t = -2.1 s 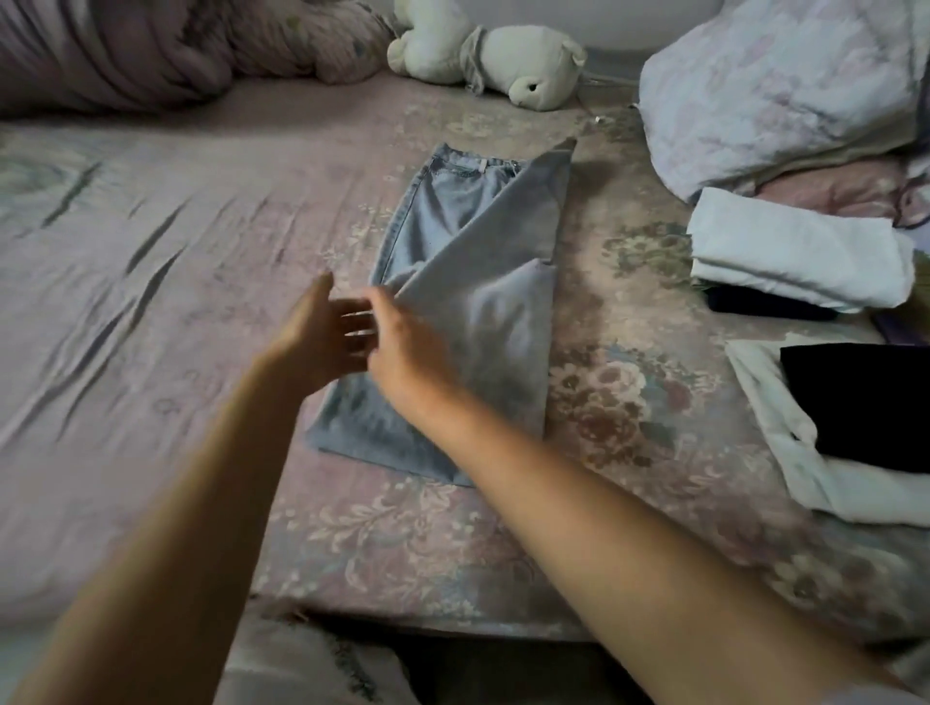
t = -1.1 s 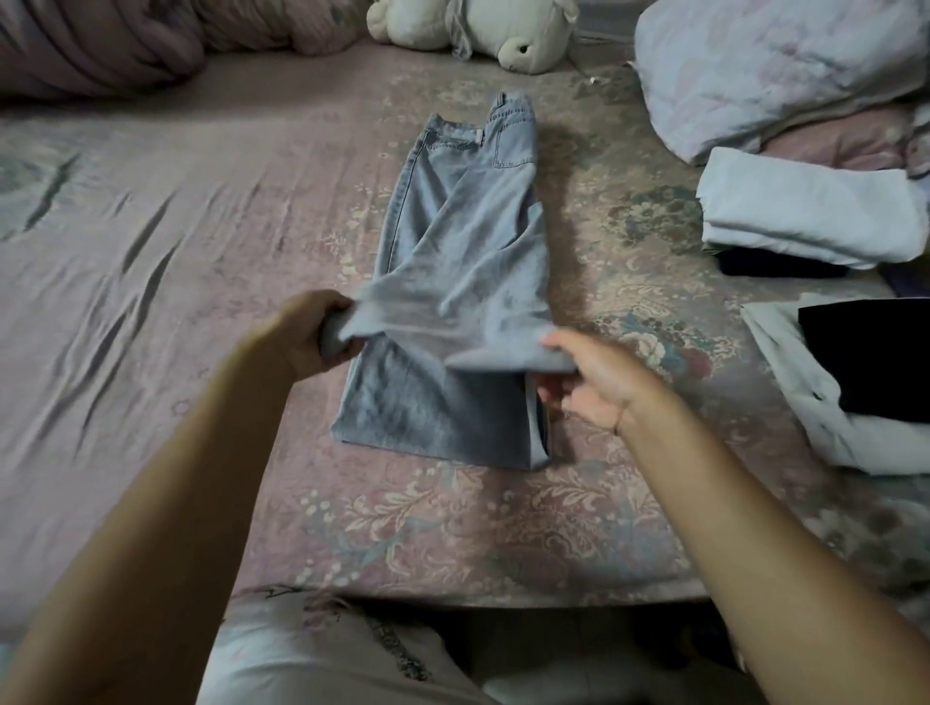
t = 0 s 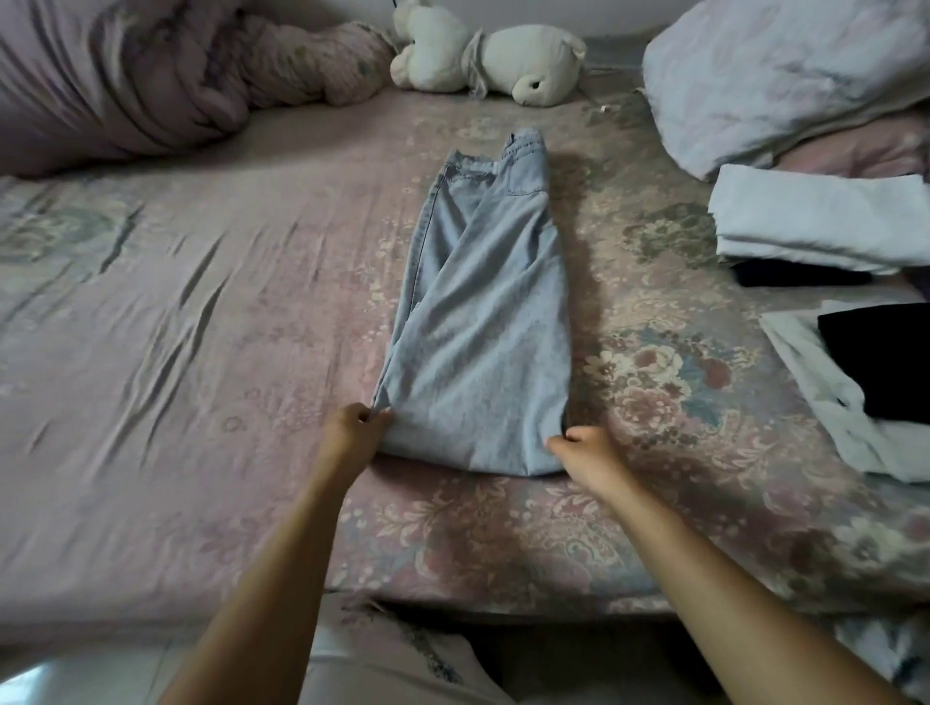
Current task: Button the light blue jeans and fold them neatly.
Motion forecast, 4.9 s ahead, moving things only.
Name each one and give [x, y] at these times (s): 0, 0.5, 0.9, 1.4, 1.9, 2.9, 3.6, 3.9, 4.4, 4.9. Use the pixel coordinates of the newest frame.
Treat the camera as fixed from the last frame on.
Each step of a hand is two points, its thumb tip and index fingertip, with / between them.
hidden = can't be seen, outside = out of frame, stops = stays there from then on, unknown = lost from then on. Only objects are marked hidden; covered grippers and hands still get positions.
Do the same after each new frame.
light blue jeans: [484, 313] [547, 348] [588, 354] [575, 349] [573, 315] [538, 287] [581, 338] [613, 336] [607, 338] [696, 180]
left hand: [387, 410]/[373, 432] [502, 484]/[486, 514] [623, 524]/[620, 564] [516, 305]/[505, 325] [498, 212]/[483, 229] [469, 211]/[454, 179] [691, 527]/[679, 475] [649, 496]/[653, 487] [614, 519]/[609, 520] [615, 124]/[589, 133]
right hand: [553, 443]/[565, 451] [689, 446]/[701, 434] [788, 425]/[793, 417] [541, 434]/[557, 392] [488, 335]/[519, 295] [458, 309]/[458, 295] [751, 471]/[718, 434] [770, 420]/[746, 419] [769, 434]/[760, 434] [848, 123]/[827, 144]

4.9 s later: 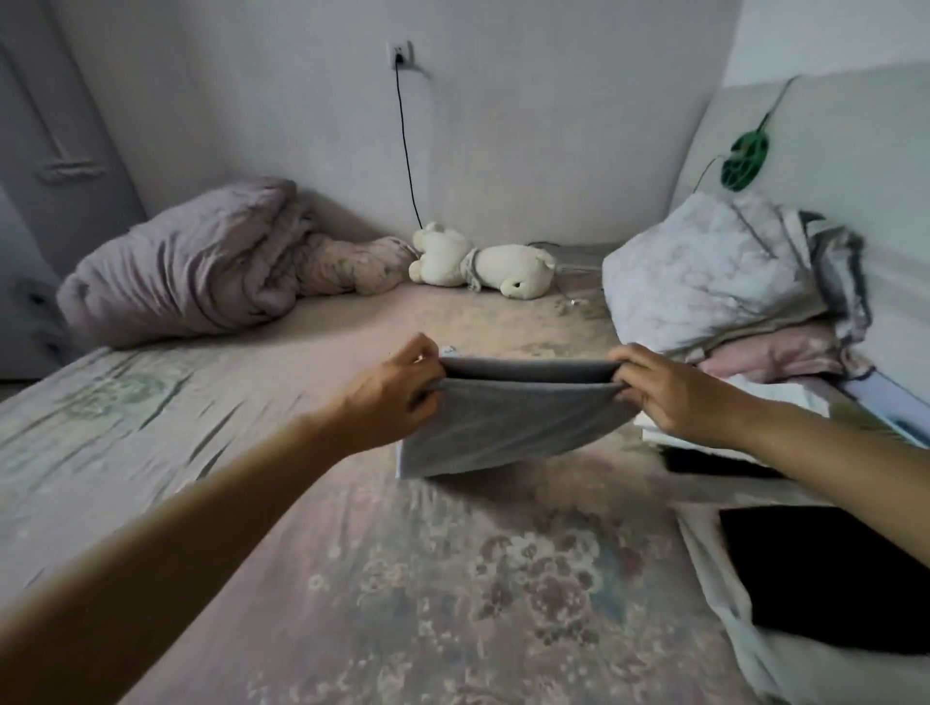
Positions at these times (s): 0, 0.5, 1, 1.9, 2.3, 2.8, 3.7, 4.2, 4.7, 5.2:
light blue jeans: [509, 419] [463, 212] [475, 88] outside [515, 42] [498, 0] [464, 50] [478, 250] [491, 536] [490, 632]
left hand: [438, 388]/[433, 387] outside outside outside outside outside outside [362, 109]/[377, 133] [393, 530]/[403, 530] outside
right hand: [608, 387]/[616, 392] outside outside outside outside outside outside [555, 55]/[548, 77] [600, 506]/[572, 519] [597, 696]/[582, 695]

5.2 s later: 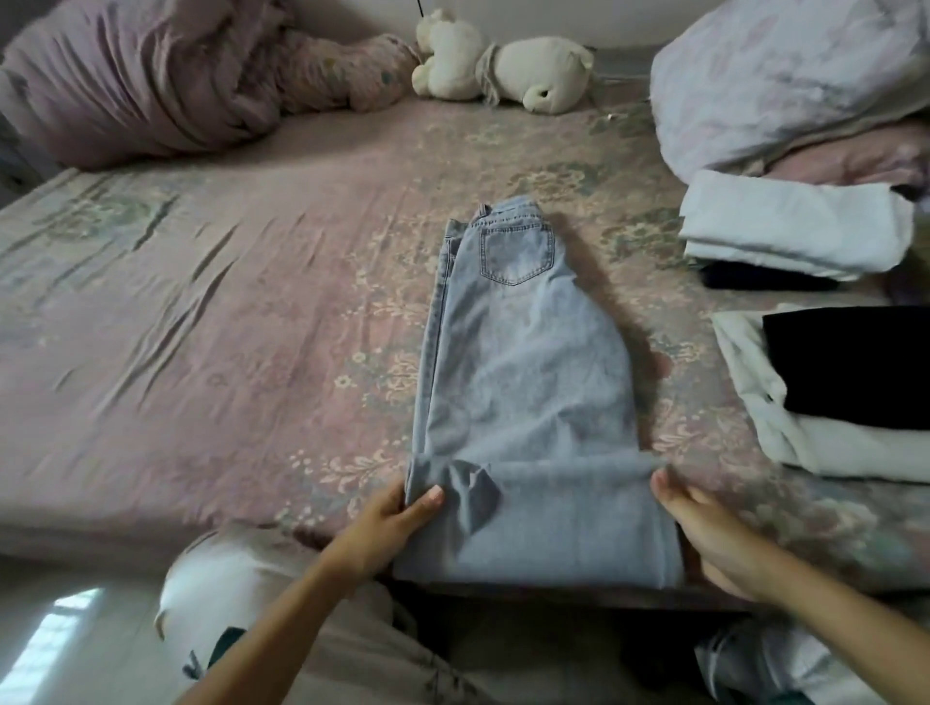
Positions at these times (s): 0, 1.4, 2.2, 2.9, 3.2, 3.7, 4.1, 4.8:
light blue jeans: [530, 407] [526, 356] [521, 351] [517, 348] [510, 343] [507, 347] [523, 365] [523, 365]
left hand: [458, 493]/[454, 489] [443, 411]/[438, 427] [508, 404]/[495, 380] [472, 310]/[452, 296] [460, 292]/[446, 289] [433, 297]/[420, 292] [457, 303]/[447, 277] [497, 450]/[500, 403]
right hand: [641, 453]/[617, 460] [622, 407]/[629, 430] [542, 385]/[551, 349] [453, 255]/[479, 233] [475, 234]/[483, 231] [470, 246]/[477, 226] [507, 265]/[513, 237] [597, 416]/[577, 377]

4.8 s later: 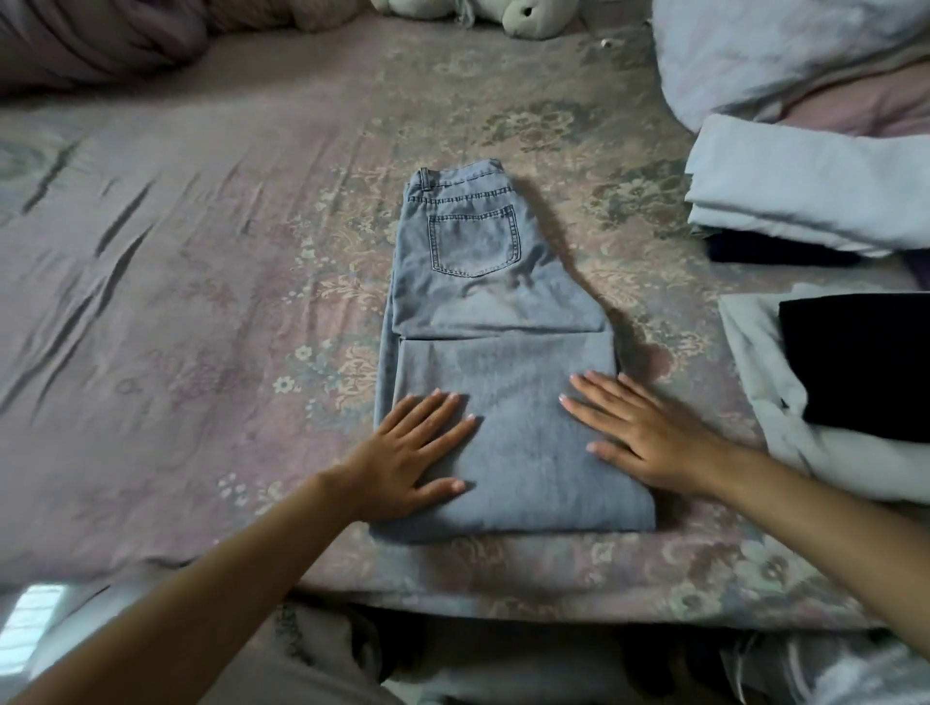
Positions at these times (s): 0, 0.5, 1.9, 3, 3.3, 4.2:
light blue jeans: [501, 356] [501, 356] [496, 337] [487, 323] stops
left hand: [466, 473]/[470, 411] [425, 499]/[444, 454] [394, 336]/[384, 357] [378, 304]/[373, 312] [402, 316]/[387, 327] [472, 359]/[464, 316]
right hand: [584, 431]/[561, 381] [606, 528]/[574, 444] [579, 313]/[581, 317] [582, 286]/[577, 312] [561, 296]/[563, 310] [503, 349]/[509, 305]

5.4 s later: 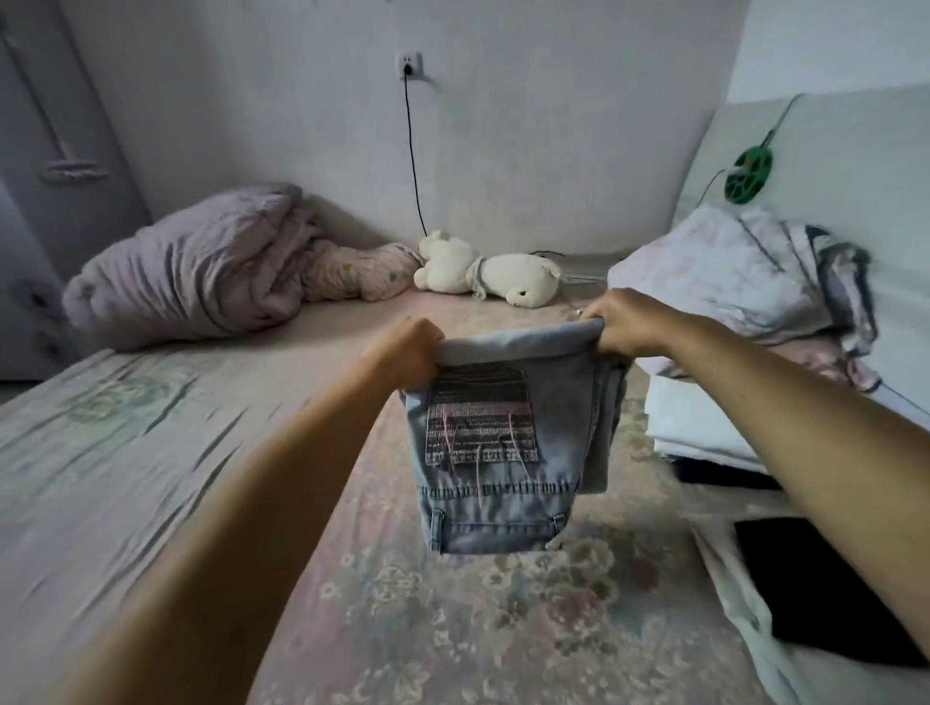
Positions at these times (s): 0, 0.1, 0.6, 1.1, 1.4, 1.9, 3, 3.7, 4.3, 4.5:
light blue jeans: [509, 436] [504, 402] [485, 419] [496, 507] [497, 561] [480, 552] [467, 553] [459, 569] stops
stack of folded black and cream clothes: [814, 596] [814, 596] [814, 596] [814, 596] [814, 596] [814, 596] [814, 596] [861, 598] [865, 596] [862, 591]
left hand: [428, 370]/[428, 364] [427, 355]/[430, 348] [417, 349]/[420, 342] [438, 568]/[437, 571] [471, 654]/[449, 637] [585, 576]/[584, 576] [589, 575]/[592, 552] [797, 565]/[738, 585] [823, 577]/[793, 581] [795, 562]/[779, 562]
right hand: [601, 347]/[593, 348] [607, 335]/[597, 339] [579, 336]/[572, 340] [573, 539]/[570, 544] [589, 651]/[575, 620] [607, 614]/[620, 619] [598, 637]/[604, 631] [914, 588]/outside [910, 598]/outside [913, 598]/outside

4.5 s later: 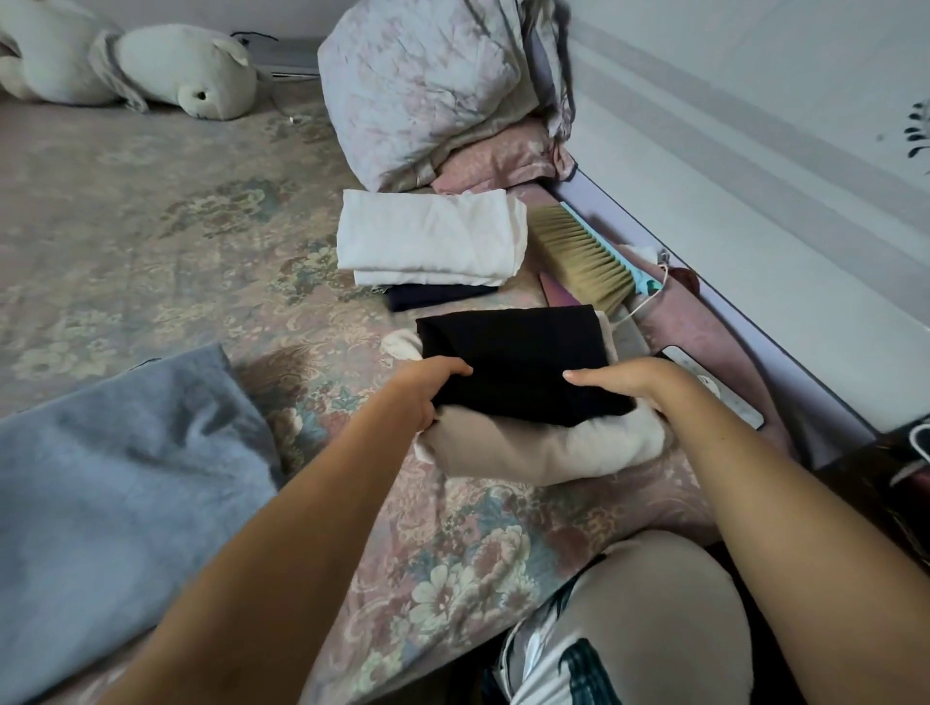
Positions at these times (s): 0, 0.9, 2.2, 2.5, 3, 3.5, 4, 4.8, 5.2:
stack of folded black and cream clothes: [520, 381] [395, 462] [32, 527] [84, 517] [75, 493] [87, 512] stops
folded white garment: [432, 237] [432, 237] [432, 237] [432, 237] [432, 237] [432, 237] [432, 237] [437, 222] [438, 211]
left hand: [467, 374]/[458, 376] [362, 435]/[339, 404] outside outside outside [17, 495]/outside [138, 454]/[131, 414] [418, 258]/[425, 206] [417, 237]/[419, 201]
right hand: [557, 373]/[602, 375] [464, 406]/[513, 403] [198, 458]/[294, 413] [200, 465]/[297, 414] [176, 437]/[232, 403] [91, 456]/[75, 396] [170, 453]/[182, 393] [442, 263]/[439, 214] [449, 229]/[444, 195]

